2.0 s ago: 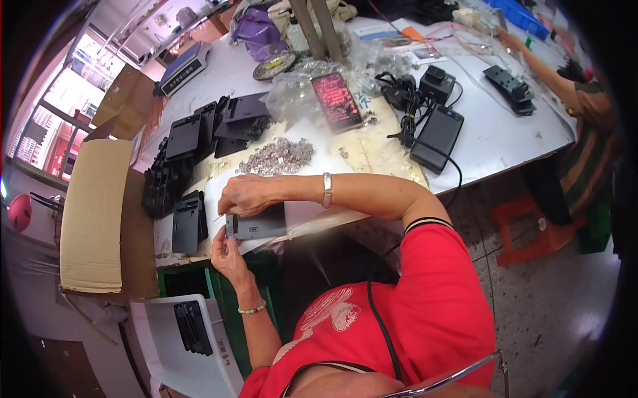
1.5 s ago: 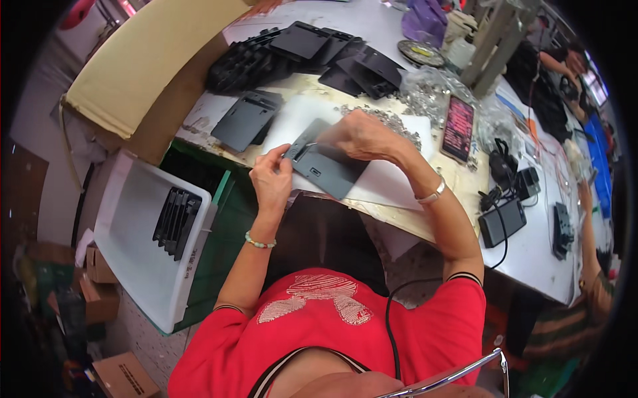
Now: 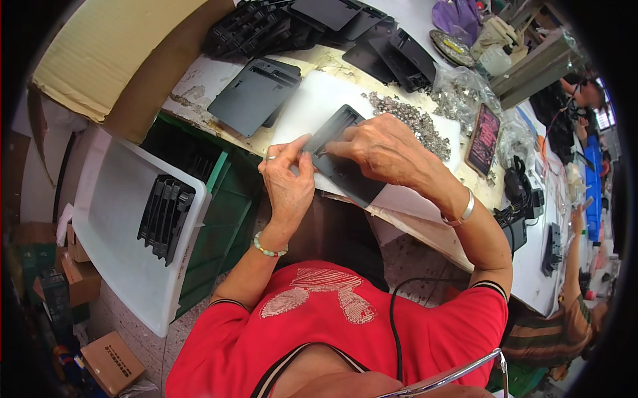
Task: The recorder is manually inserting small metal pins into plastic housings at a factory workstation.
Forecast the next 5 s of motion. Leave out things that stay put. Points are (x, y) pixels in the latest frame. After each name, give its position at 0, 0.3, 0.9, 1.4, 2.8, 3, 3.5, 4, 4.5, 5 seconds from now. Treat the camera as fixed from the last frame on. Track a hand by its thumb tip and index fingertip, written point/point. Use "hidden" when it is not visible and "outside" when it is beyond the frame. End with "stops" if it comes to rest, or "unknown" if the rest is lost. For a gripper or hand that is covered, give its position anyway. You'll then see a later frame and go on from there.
thin metal insertion tool: (323, 152) (324, 153) (323, 155) (326, 153) (323, 156) (325, 154) (323, 157) (325, 155) (375, 124) hidden
left hand: (307, 157)/(307, 140) (305, 156)/(307, 139) (304, 158)/(308, 140) (309, 160)/(310, 142) (303, 158)/(308, 141) (304, 158)/(309, 140) (308, 162)/(309, 143) (299, 151)/(302, 135) (290, 145)/(297, 130) (300, 137)/(308, 124)
right hand: (352, 152)/(347, 151) (362, 155)/(335, 148) (353, 155)/(346, 149) (355, 152)/(353, 149) (357, 165)/(339, 154) (359, 162)/(340, 150) (355, 166)/(332, 151) (354, 164)/(351, 154) (392, 133)/(395, 131) (414, 128)/(413, 122)

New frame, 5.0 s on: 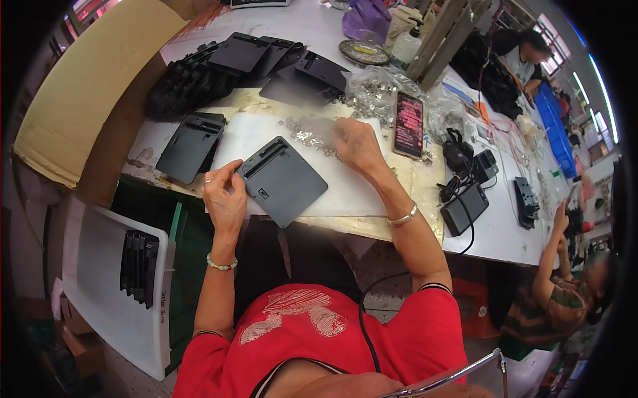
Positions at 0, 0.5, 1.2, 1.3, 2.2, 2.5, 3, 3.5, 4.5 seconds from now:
thin metal insertion tool: hidden hidden (339, 131) (339, 129) (359, 120) (359, 119) (362, 114) (382, 111) hidden
left hand: (235, 175)/(239, 162) (240, 177)/(241, 164) (243, 176)/(243, 163) (241, 176)/(241, 163) (240, 177)/(240, 163) (240, 178)/(240, 164) (241, 178)/(240, 164) (217, 184)/(216, 163) (207, 227)/(215, 209)
right hand: (335, 138)/(334, 133) (336, 141)/(336, 135) (335, 139)/(337, 132) (335, 137)/(337, 130) (357, 127)/(362, 126) (356, 126)/(362, 125) (363, 123)/(367, 124) (375, 115)/(380, 114) (362, 106)/(367, 106)

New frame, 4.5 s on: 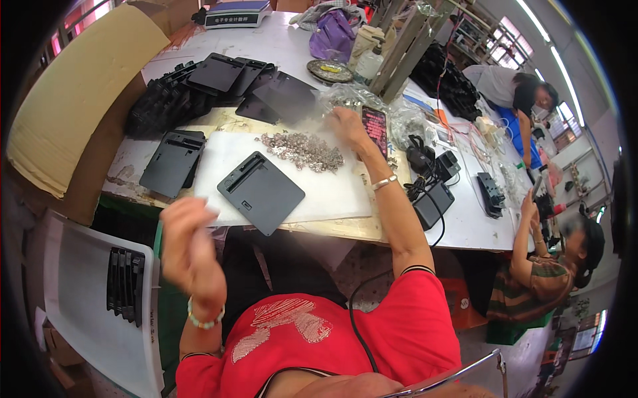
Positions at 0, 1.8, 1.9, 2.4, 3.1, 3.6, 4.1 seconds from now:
left hand: (201, 231)/(209, 212) (219, 184)/(219, 176) (219, 184)/(218, 176) (221, 184)/(219, 175) (217, 185)/(215, 174) stops
right hand: (327, 120)/(331, 120) (334, 106)/(333, 105) (337, 104)/(335, 104) (403, 129)/(402, 126) (406, 130)/(404, 125) (397, 135)/(396, 126) (395, 129)/(398, 130)

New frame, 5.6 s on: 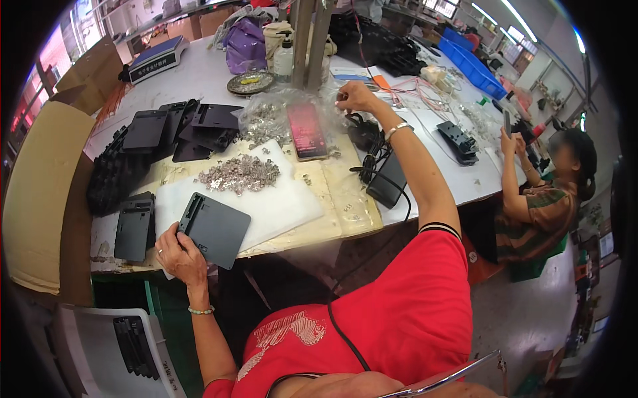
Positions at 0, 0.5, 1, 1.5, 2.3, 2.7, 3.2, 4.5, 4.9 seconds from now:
thin metal insertion tool: hidden (285, 174) (272, 176) (269, 177) hidden hidden (267, 196) hidden (254, 213)
small metal pin clip: hidden hidden hidden hidden hidden (222, 230) (251, 225) (241, 235) (233, 233)
small tangled clump of metal clips: hidden (283, 183) (269, 196) stops
left hand: (180, 234)/(176, 225) (184, 231)/(179, 221) (185, 231)/(179, 221) (185, 231)/(180, 221) (185, 231)/(179, 221) (213, 236)/(216, 229) (244, 234)/(246, 228) (233, 237)/(236, 236) (230, 239)/(225, 238)
right hand: (339, 104)/(341, 100) (289, 184)/(288, 181) (275, 187)/(273, 185) (276, 191)/(274, 186) (250, 192)/(256, 196) (227, 232)/(228, 232) (248, 226)/(248, 226) (243, 236)/(245, 229) (238, 236)/(240, 235)

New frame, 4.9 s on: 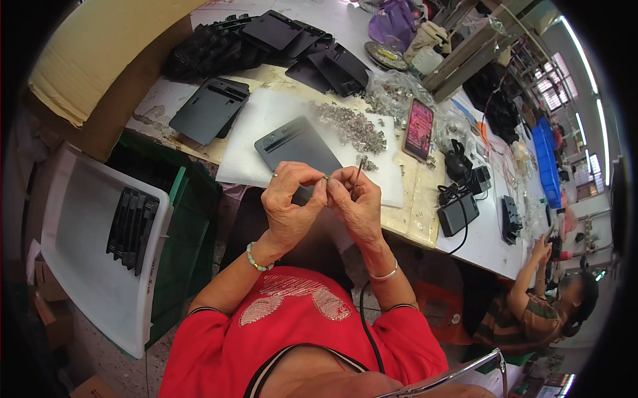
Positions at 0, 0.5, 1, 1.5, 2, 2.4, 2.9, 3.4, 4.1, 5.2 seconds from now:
dark gray slotted plastic housing: (298, 155) (298, 155) (298, 155) (298, 155) (305, 162) stops
thin metal insertion tool: (358, 172) (355, 175) (351, 179) (348, 182) (308, 119) (290, 129) (292, 130) (291, 121) (285, 116) (286, 139)
left hand: (321, 182)/(319, 177) (320, 182)/(325, 185) (318, 186)/(322, 190) (319, 190)/(321, 196) (276, 144)/(272, 128) (277, 146)/(276, 131) (275, 146)/(275, 132) stops
right hand: (330, 183)/(330, 184) (328, 182)/(332, 179) (333, 187)/(332, 185) (331, 190)/(331, 180) (310, 132)/(314, 127) (297, 134)/(298, 127) (296, 134)/(294, 128) (294, 132)/(294, 126) (295, 132)/(300, 128) (322, 141)/(297, 135)

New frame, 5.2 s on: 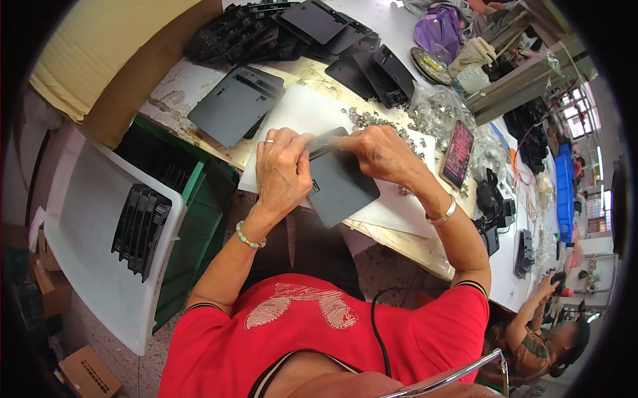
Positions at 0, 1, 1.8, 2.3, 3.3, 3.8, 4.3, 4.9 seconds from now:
dark gray slotted plastic housing: (336, 177) (330, 181) (323, 181) (319, 173) (320, 160) (322, 159) (316, 162) (330, 162)
thin metal insertion tool: (321, 145) hidden hidden hidden hidden (350, 134) (343, 134) (368, 129)
left hand: (304, 151)/(312, 137) (292, 148)/(303, 133) (292, 148)/(303, 134) (295, 144)/(295, 131) (288, 141)/(280, 135) (290, 141)/(281, 135) (285, 143)/(278, 138) (296, 145)/(289, 135)
right hand: (360, 154)/(333, 143) (337, 146)/(337, 145) (334, 161)/(337, 161) (333, 178)/(336, 170) (350, 156)/(351, 146) (360, 147)/(360, 135) (359, 149)/(358, 136) (380, 143)/(377, 133)

